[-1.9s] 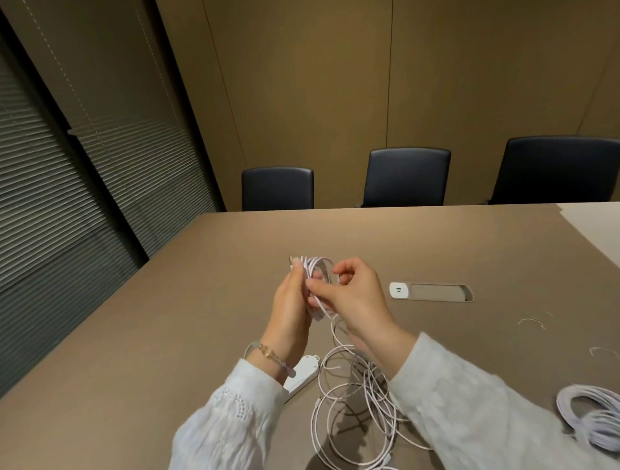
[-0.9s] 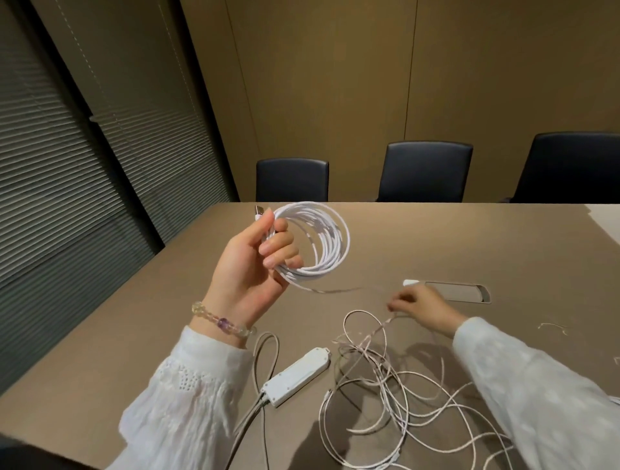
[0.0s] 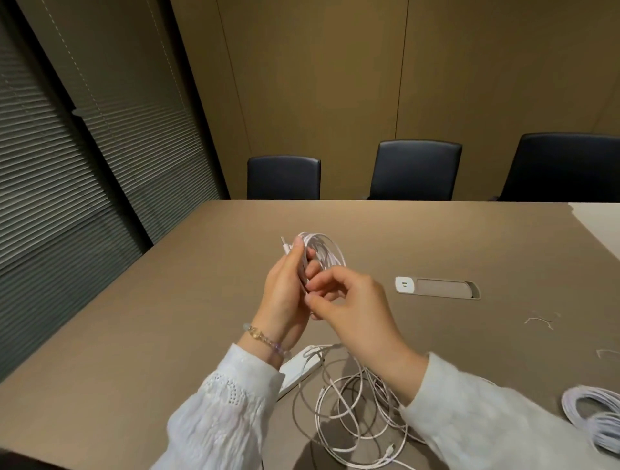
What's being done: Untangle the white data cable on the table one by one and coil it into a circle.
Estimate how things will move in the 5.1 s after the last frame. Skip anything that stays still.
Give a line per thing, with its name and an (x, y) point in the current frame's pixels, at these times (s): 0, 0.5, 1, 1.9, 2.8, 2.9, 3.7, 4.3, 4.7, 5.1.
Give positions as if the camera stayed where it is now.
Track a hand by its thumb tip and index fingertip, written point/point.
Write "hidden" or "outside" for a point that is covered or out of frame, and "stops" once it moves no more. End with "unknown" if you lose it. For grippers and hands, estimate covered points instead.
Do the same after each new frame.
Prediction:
white data cable: (321, 259) (313, 237) (269, 241) (330, 281) (314, 270) (306, 267) (284, 261) (239, 244) (288, 251) (272, 253)
left hand: (300, 234)/(314, 257) (278, 207)/(291, 224) (243, 213)/(254, 230) (319, 250)/(337, 275) (296, 229)/(293, 255) (289, 226)/(285, 251) (265, 223)/(269, 247) (204, 212)/(214, 233) (253, 215)/(263, 238) (232, 218)/(239, 243)
right hand: (309, 300)/(310, 291) (330, 338)/(326, 336) (371, 311)/(373, 318) (328, 290)/(345, 280) (346, 330)/(358, 330) (362, 326)/(366, 326) (375, 244)/(362, 237) (400, 306)/(414, 312) (343, 338)/(339, 301) (311, 344)/(310, 354)

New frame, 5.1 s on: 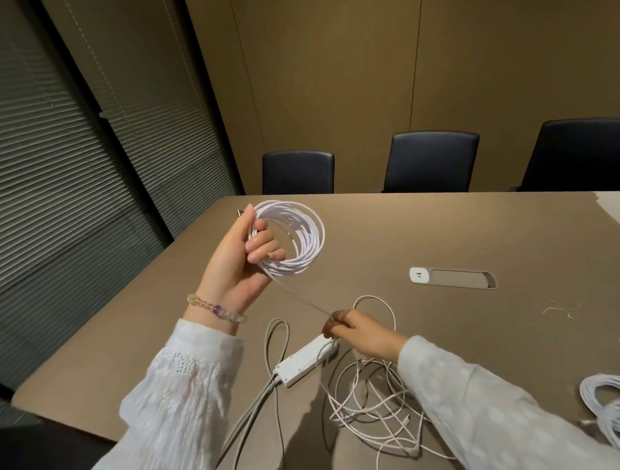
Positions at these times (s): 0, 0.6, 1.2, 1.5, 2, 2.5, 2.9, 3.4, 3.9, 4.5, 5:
white data cable: (289, 238) (276, 307) (313, 311) (311, 286) (277, 260) (271, 274) (313, 314) (316, 283) (310, 280) (359, 327) (441, 354)
left hand: (253, 204)/(260, 227) (273, 268)/(265, 295) (313, 282)/(322, 304) (285, 261)/(293, 280) (245, 225)/(253, 249) (240, 239)/(244, 260) (305, 267)/(315, 296) (305, 259)/(315, 279) (282, 243)/(290, 261) (343, 283)/(341, 301) (433, 308)/(431, 323)
right hand: (327, 326)/(326, 336) (356, 271)/(350, 277) (308, 313)/(313, 306) (303, 332)/(313, 322) (383, 344)/(383, 342) (394, 294)/(393, 296) (341, 263)/(336, 256) (303, 314)/(308, 304) (366, 328)/(363, 328) (385, 297)/(385, 287) (453, 328)/(463, 319)

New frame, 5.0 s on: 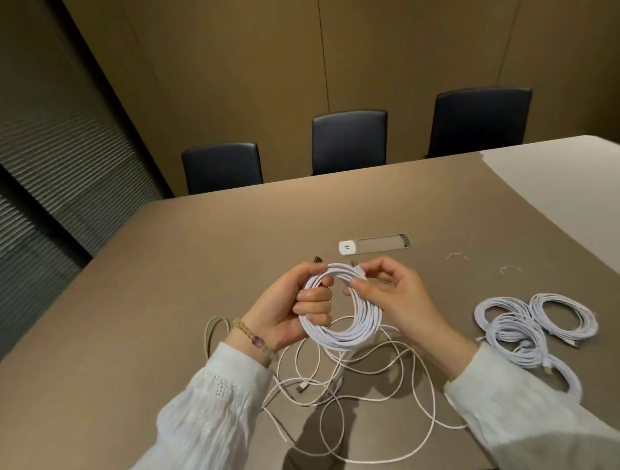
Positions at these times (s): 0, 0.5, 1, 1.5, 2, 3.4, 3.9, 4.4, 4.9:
white data cable: (340, 307) (446, 304) (471, 271) (460, 261) (451, 248) (437, 253) (451, 256) (473, 252) (481, 246)
white twist tie: (457, 255) (457, 255) (457, 255) (457, 255) (457, 255) (440, 237) (463, 216) (481, 242) (484, 229)
left hand: (329, 269)/(326, 282) (440, 284)/(440, 272) (473, 269)/(470, 272) (457, 249)/(455, 253) (434, 227)/(438, 242) (426, 224)/(432, 244) (433, 224)/(442, 245) (456, 214)/(466, 234) (458, 204)/(465, 231)
right hand: (348, 283)/(355, 273) (441, 280)/(417, 254) (480, 258)/(469, 247) (469, 260)/(469, 246) (454, 252)/(456, 245) (453, 235)/(449, 235) (479, 208)/(471, 206) (498, 223)/(488, 238) (506, 218)/(499, 222)

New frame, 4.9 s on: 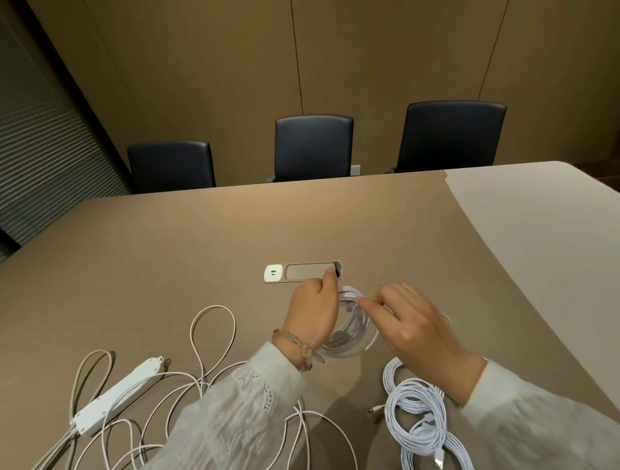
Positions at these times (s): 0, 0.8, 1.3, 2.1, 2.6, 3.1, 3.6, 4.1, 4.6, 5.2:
white data cable: (347, 323) (368, 337) (369, 337) (354, 385) (354, 307) (345, 303) (345, 350) (346, 360) (352, 355) (344, 360)
white data cable: (194, 386) (194, 386) (194, 386) (194, 386) (194, 386) (194, 386) (194, 386) (194, 386) (194, 386) (190, 425)
white twist tie: (353, 301) (371, 299) (372, 295) (364, 336) (363, 302) (354, 294) (350, 313) hidden hidden hidden
left hand: (331, 263)/(332, 301) (370, 283)/(375, 320) (374, 310)/(380, 321) (373, 348)/(373, 368) (366, 318)/(352, 322) (362, 303)/(349, 315) (351, 318)/(351, 329) (312, 344)/(320, 358) (262, 388)/(270, 393) (146, 462)/(156, 460)
right hand: (371, 295)/(368, 296) (374, 295)/(375, 296) (382, 301)/(379, 291) (364, 325)/(362, 327) (368, 294)/(365, 299) (354, 293)/(354, 289) (353, 322)/(339, 303) (359, 362)/(356, 362) (355, 362)/(363, 367) (216, 421)/(210, 418)

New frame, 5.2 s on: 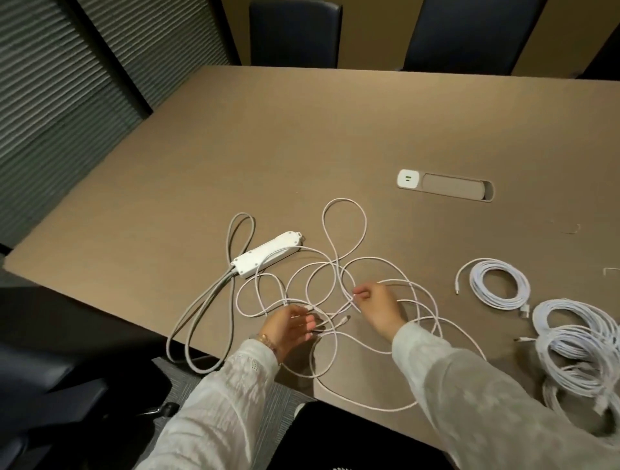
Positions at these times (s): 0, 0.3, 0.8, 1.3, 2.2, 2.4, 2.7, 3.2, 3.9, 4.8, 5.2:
white data cable: (337, 296) (275, 282) (173, 258) (24, 264) outside outside outside hidden outside outside (16, 190)
left hand: (305, 312)/(312, 313) (269, 304)/(276, 303) (240, 264)/(239, 252) (237, 182)/(226, 204) (203, 210)/(213, 224) (233, 239)/(246, 245) (246, 193)/(263, 202) (216, 181)/(206, 197) (228, 208)/(246, 201) (132, 117)/(124, 132) (182, 141)/(180, 158)
right hand: (360, 299)/(353, 296) (316, 295)/(316, 299) (312, 259)/(300, 250) (262, 220)/(268, 199) (245, 192)/(241, 212) (237, 205)/(235, 230) (235, 241)/(234, 234) (216, 276)/(255, 257) (248, 260)/(250, 237) (316, 249)/(331, 262) (289, 163)/(272, 159)

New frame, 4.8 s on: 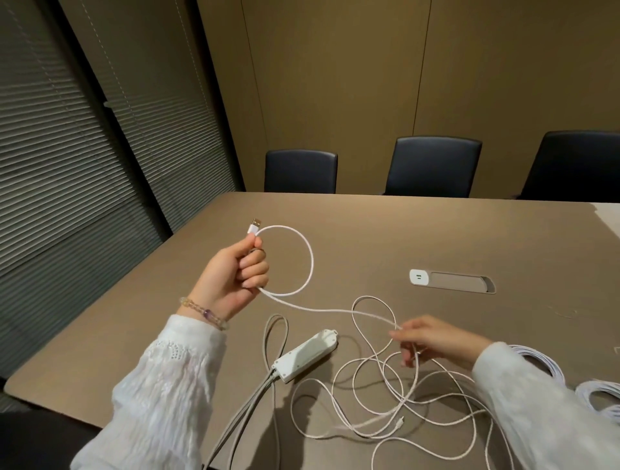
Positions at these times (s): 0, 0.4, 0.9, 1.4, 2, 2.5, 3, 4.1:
white data cable: (289, 271) (312, 283) (344, 270) (309, 248) (298, 274) (337, 262) (325, 259) (341, 291)
left hand: (257, 236)/(256, 247) (290, 252)/(293, 264) (324, 245)/(329, 267) (281, 225)/(280, 236) (282, 244)/(283, 254) (328, 237)/(332, 266) (298, 229)/(290, 250) (339, 264)/(351, 281)
right hand: (387, 337)/(404, 347) (376, 264)/(364, 262) (316, 295)/(317, 295) (349, 345)/(355, 358) (391, 253)/(381, 256) (312, 285)/(315, 286) (335, 328)/(348, 341) (340, 278)/(340, 270)

